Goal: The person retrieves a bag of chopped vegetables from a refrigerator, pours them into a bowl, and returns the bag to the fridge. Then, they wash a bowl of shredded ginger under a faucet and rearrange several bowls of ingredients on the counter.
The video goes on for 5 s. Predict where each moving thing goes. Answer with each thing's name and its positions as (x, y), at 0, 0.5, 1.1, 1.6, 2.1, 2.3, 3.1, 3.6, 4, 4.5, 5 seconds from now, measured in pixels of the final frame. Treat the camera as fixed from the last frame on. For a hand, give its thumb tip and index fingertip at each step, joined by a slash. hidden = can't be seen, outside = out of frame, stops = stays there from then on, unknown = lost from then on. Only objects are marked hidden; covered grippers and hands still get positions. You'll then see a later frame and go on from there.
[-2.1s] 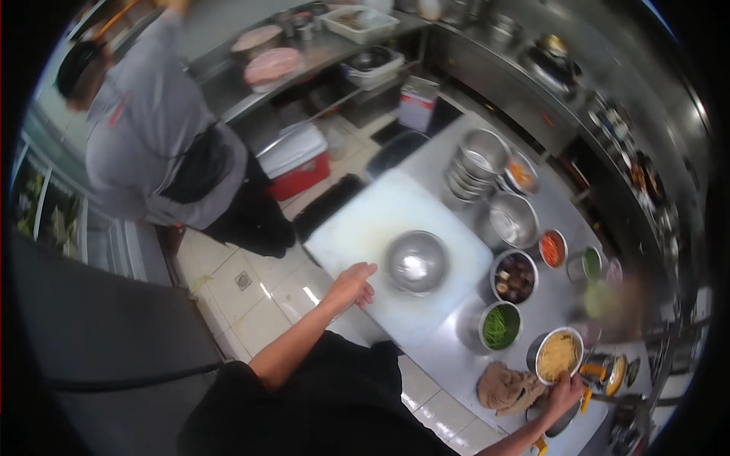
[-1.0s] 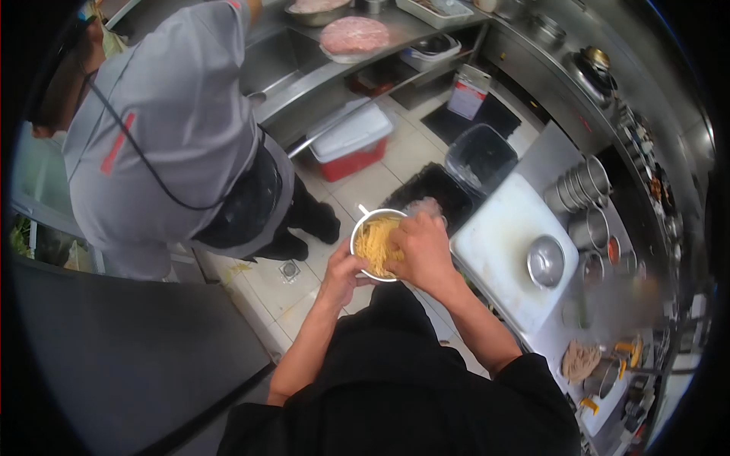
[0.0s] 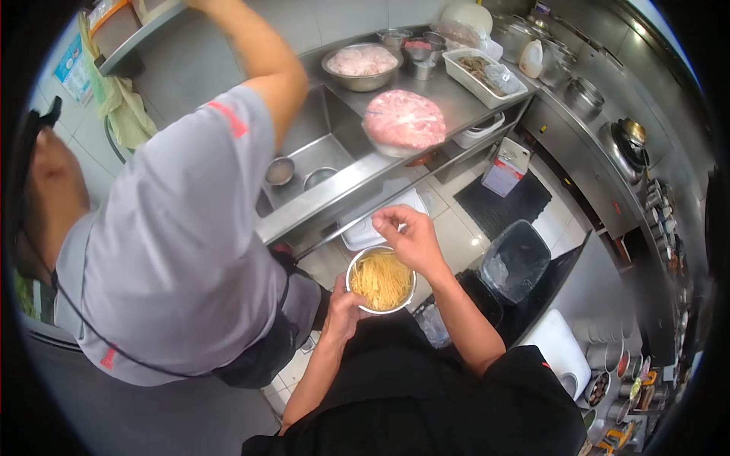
steel cup of shredded ginger: (381, 280) (311, 173) (277, 132) (279, 133) (282, 139) (283, 140) (282, 142) (274, 149) (301, 174) (392, 231) (455, 318)
chrome faucet handle: hidden (276, 77) (268, 89) (269, 97) (269, 91) (269, 91) (269, 98) (264, 103) stops
left hand: (360, 295)/(361, 268) (303, 179)/(300, 175) (274, 134)/(273, 137) (276, 136)/(276, 136) (276, 140)/(279, 140) (275, 142)/(279, 144) (274, 143)/(279, 145) (267, 150)/(270, 151) (282, 179)/(287, 172) (368, 228)/(381, 217) (440, 324)/(456, 300)
right hand: (378, 221)/(376, 214) (309, 110)/(317, 97) (266, 115)/(260, 100) (263, 120)/(256, 115) (263, 126)/(264, 130) (265, 112)/(268, 116) (258, 109)/(261, 108) (273, 91)/(273, 96) (346, 164)/(351, 159) (386, 247)/(429, 185) (448, 349)/(491, 297)

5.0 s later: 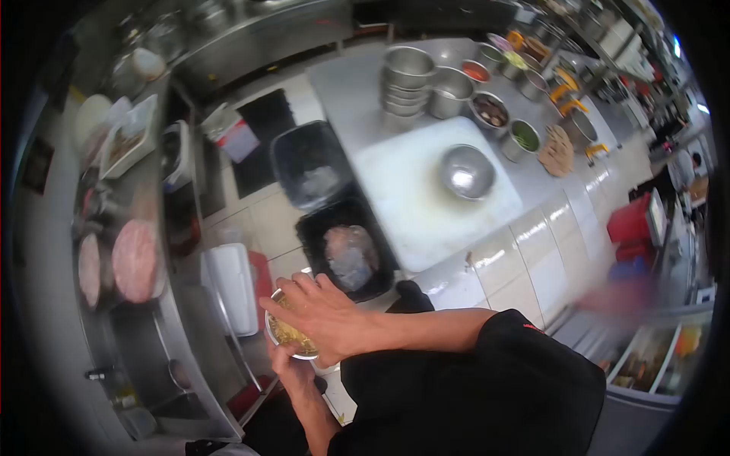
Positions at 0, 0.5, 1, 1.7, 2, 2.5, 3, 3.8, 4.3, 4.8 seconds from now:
steel cup of shredded ginger: (292, 327) (507, 187) (544, 91) (512, 104) stops
stack of steel bowls: (407, 82) (407, 82) (407, 82) (407, 82) (394, 80) (385, 80) stops
steel cup of green vegetable strips: (521, 139) (521, 139) (521, 139) (521, 139) (521, 139) (521, 139) (519, 141) (519, 143) (507, 114) (487, 105)
steel pot of mushrooms: (489, 113) (489, 113) (489, 113) (489, 113) (489, 113) (489, 113) (489, 113) (493, 118) (573, 155) (566, 150)
crumpled brown rag: (558, 137) (558, 137) (558, 137) (558, 137) (557, 135) (537, 138) (542, 139) (542, 131) stops
left hand: (293, 346)/(282, 306) (428, 256)/(423, 250) (380, 295)/(373, 303) (411, 82)/(410, 106) (399, 64)/(382, 76) (472, 137)/(459, 125) (518, 161)/(515, 150) (521, 169)/(516, 161) (513, 131)/(505, 126) (499, 121)/(489, 113)
right hand: (321, 349)/(266, 298) (513, 219)/(507, 148) (540, 101)/(547, 72) (509, 112)/(515, 89) (545, 146)/(551, 128) (534, 160)/(536, 146) (538, 156)/(543, 145) (502, 126)/(503, 136) (578, 173)/(574, 174) (569, 166)/(566, 169)

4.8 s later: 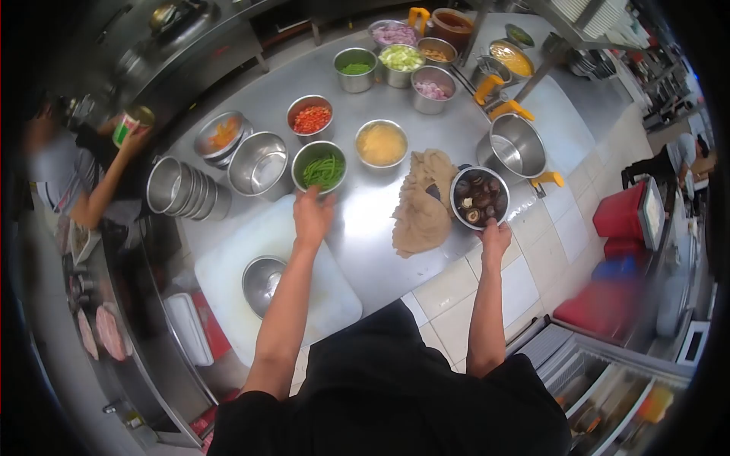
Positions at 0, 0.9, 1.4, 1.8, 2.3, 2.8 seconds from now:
empty shallow steel bowl: (267, 286) (253, 280) (313, 296) (307, 317) (241, 321) (181, 281)
brown wiping cloth: (420, 222) (363, 217) (295, 298) (311, 317) (405, 269) (368, 267)
left hand: (334, 192)/(322, 181) (241, 291)/(241, 287) (284, 288)/(287, 289) (272, 309)/(270, 319) (223, 327)/(219, 330) (185, 292)/(185, 294)
right hand: (489, 214)/(487, 216) (369, 224)/(373, 200) (299, 294)/(291, 283) (303, 325)/(313, 312) (376, 259)/(399, 238) (362, 268)/(357, 264)

